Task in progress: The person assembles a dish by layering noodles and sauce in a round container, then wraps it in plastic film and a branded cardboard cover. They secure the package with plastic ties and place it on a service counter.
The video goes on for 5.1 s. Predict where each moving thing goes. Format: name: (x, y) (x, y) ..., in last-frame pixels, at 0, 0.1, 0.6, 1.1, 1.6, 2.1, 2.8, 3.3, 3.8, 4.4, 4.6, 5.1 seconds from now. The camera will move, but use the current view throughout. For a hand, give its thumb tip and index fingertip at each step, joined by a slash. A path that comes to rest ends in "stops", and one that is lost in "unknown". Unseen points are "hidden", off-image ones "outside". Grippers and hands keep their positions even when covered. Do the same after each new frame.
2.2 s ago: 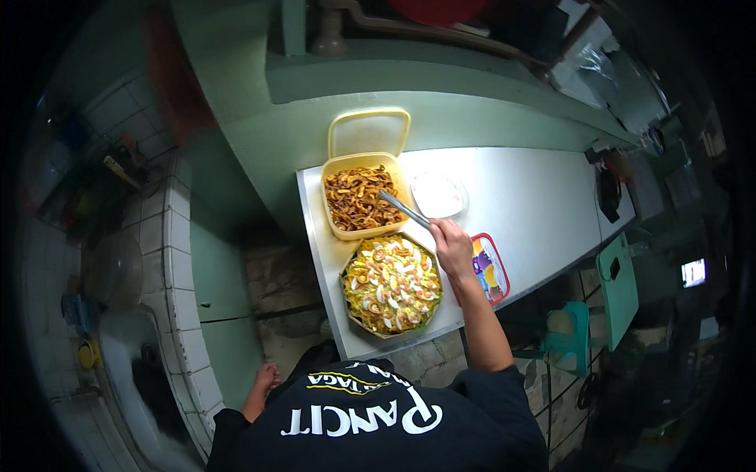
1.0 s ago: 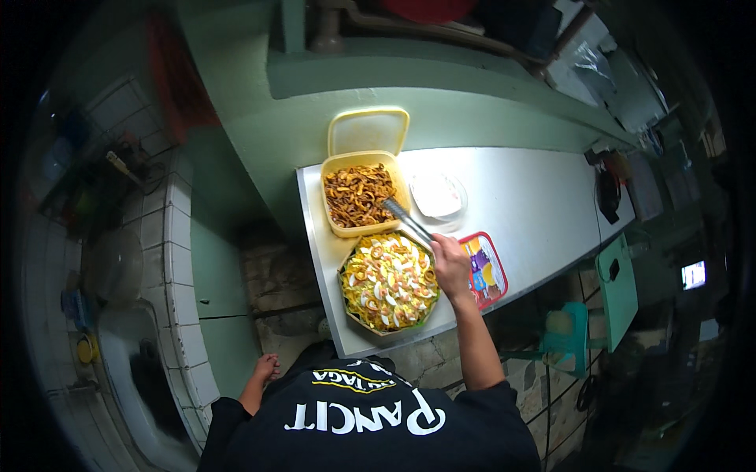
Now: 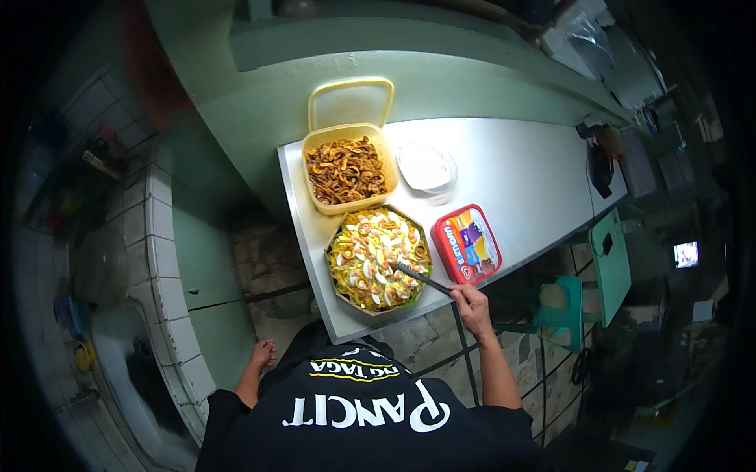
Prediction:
metal tongs: (426, 281) (423, 293) (412, 298) (390, 216) (344, 187) (434, 278) (402, 204) (380, 166) (395, 182) (380, 182) (390, 189) (396, 185)
right hand: (455, 290)/(452, 287) (451, 304)/(449, 302) (439, 309)/(438, 304) (419, 237)/(419, 228) (360, 196)/(367, 197) (453, 293)/(453, 278) (431, 226)/(431, 218) (403, 164)/(399, 159) (414, 192)/(417, 187) (398, 189)/(401, 191) (415, 199)/(416, 200) (415, 193)/(419, 197)

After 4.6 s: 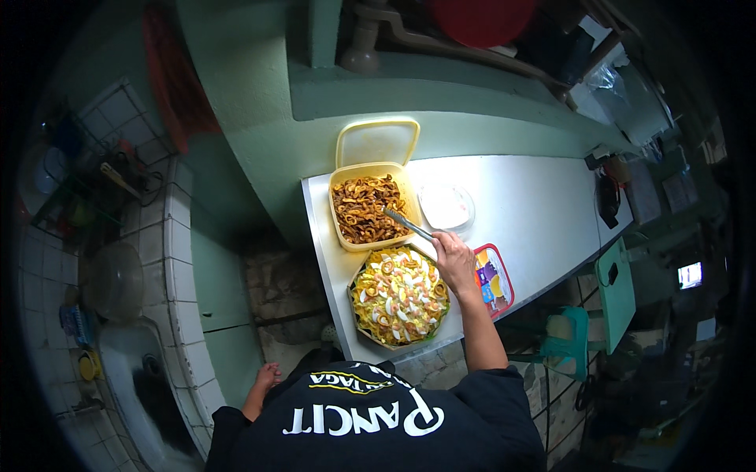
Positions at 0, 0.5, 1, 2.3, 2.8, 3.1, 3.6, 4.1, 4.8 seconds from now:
metal tongs: (411, 225) (416, 222) (437, 287) (421, 289) (403, 232) (380, 217) (431, 311) (442, 264) (416, 217)
right hand: (435, 236)/(436, 237) (434, 230)/(438, 233) (460, 301)/(459, 300) (448, 300)/(447, 297) (426, 245)/(428, 244) (400, 220)/(404, 218) (461, 314)/(462, 315) (475, 279)/(473, 276) (429, 223)/(430, 225)

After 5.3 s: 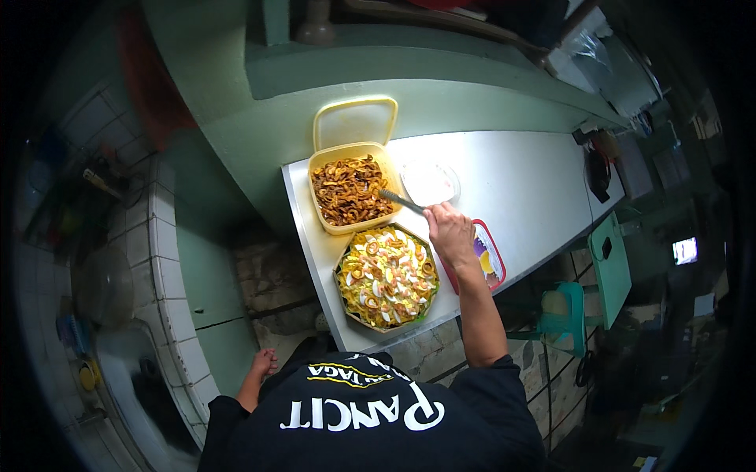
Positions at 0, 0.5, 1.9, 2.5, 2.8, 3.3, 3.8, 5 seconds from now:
metal tongs: (405, 203) (429, 265) (325, 241) (391, 171) (373, 174) (410, 188) (433, 293) (390, 182)
left hand: (272, 352)/(275, 349) (270, 352)/(273, 350) (273, 353)/(276, 350) (270, 365)/(271, 363) (273, 354)/(276, 351) (270, 370)/(272, 367) (270, 342)/(274, 340) (272, 366)/(275, 365)
right hand: (432, 214)/(435, 218) (452, 268)/(457, 270) (351, 261)/(352, 257) (407, 178)/(411, 181) (383, 179)/(389, 182) (438, 205)/(437, 206) (456, 309)/(456, 308) (411, 187)/(414, 188)

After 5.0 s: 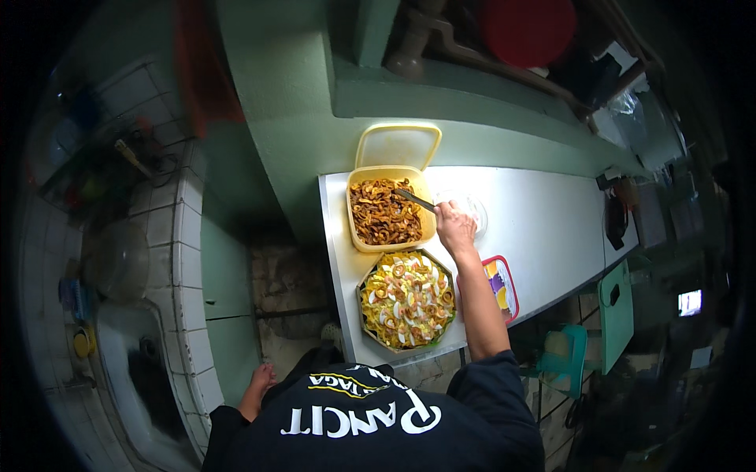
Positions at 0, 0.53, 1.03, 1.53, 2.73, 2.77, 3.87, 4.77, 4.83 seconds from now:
metal tongs: (418, 201) (432, 306) (449, 238) (428, 224) (439, 326) (437, 326) (435, 208) (428, 226) (427, 244)
right hand: (438, 208)/(440, 210) (456, 324)/(458, 318) (474, 260)/(473, 257) (445, 229)/(449, 235) (466, 340)/(466, 336) (463, 341)/(464, 336) (451, 217)/(454, 223) (452, 247)/(451, 247) (453, 264)/(451, 264)

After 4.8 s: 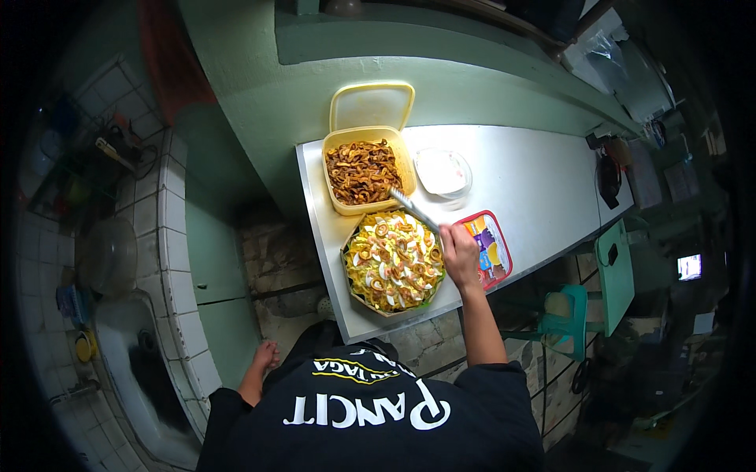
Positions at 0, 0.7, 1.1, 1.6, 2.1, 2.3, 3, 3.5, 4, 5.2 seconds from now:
metal tongs: (417, 212) (393, 259) (396, 250) (488, 276) (402, 302) (405, 305) (390, 290) (495, 274) (482, 240) (426, 197)
yellow-rimmed square plastic lid: (371, 106) (371, 106) (371, 106) (371, 106) (379, 98) (376, 99) (375, 102) (374, 138) (363, 165) (373, 164)
left hand: (274, 343)/(277, 342) (276, 344)/(279, 342) (274, 343)/(276, 340) (271, 203)/(261, 186) (355, 89)/(355, 79) (356, 88)/(354, 84) (360, 92)/(357, 88) (352, 178)/(354, 172) (342, 215)/(342, 206) (398, 203)/(411, 186)
right hand: (444, 231)/(443, 232) (414, 275)/(416, 274) (422, 263)/(424, 263) (500, 305)/(498, 301) (418, 329)/(424, 323) (420, 332)/(425, 327) (406, 314)/(411, 312) (505, 307)/(503, 305) (503, 265)/(500, 264) (432, 203)/(430, 191)

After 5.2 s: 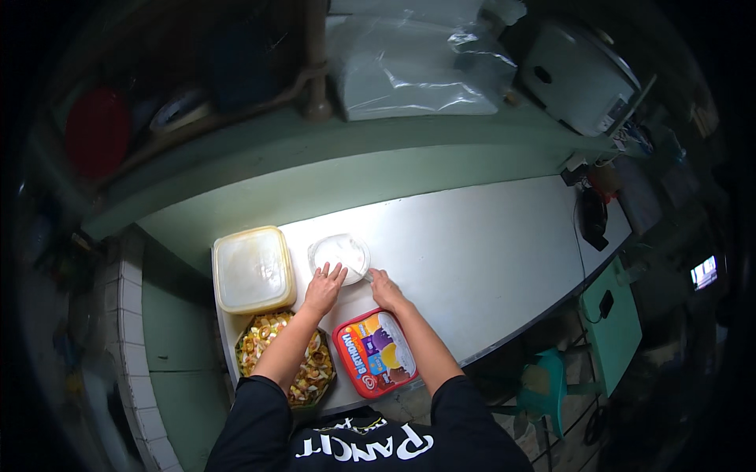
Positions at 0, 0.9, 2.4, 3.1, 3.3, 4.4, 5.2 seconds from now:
metal tongs: (367, 275) (385, 249) hidden hidden hidden hidden hidden
octagonal tray of garnished noodles: (285, 360) (304, 345) outside outside outside outside outside
left hand: (333, 285)/(346, 267) (254, 339)/(265, 342) outside outside outside outside unknown
right hand: (373, 281)/(372, 268) (370, 335)/(359, 335) outside outside outside outside outside

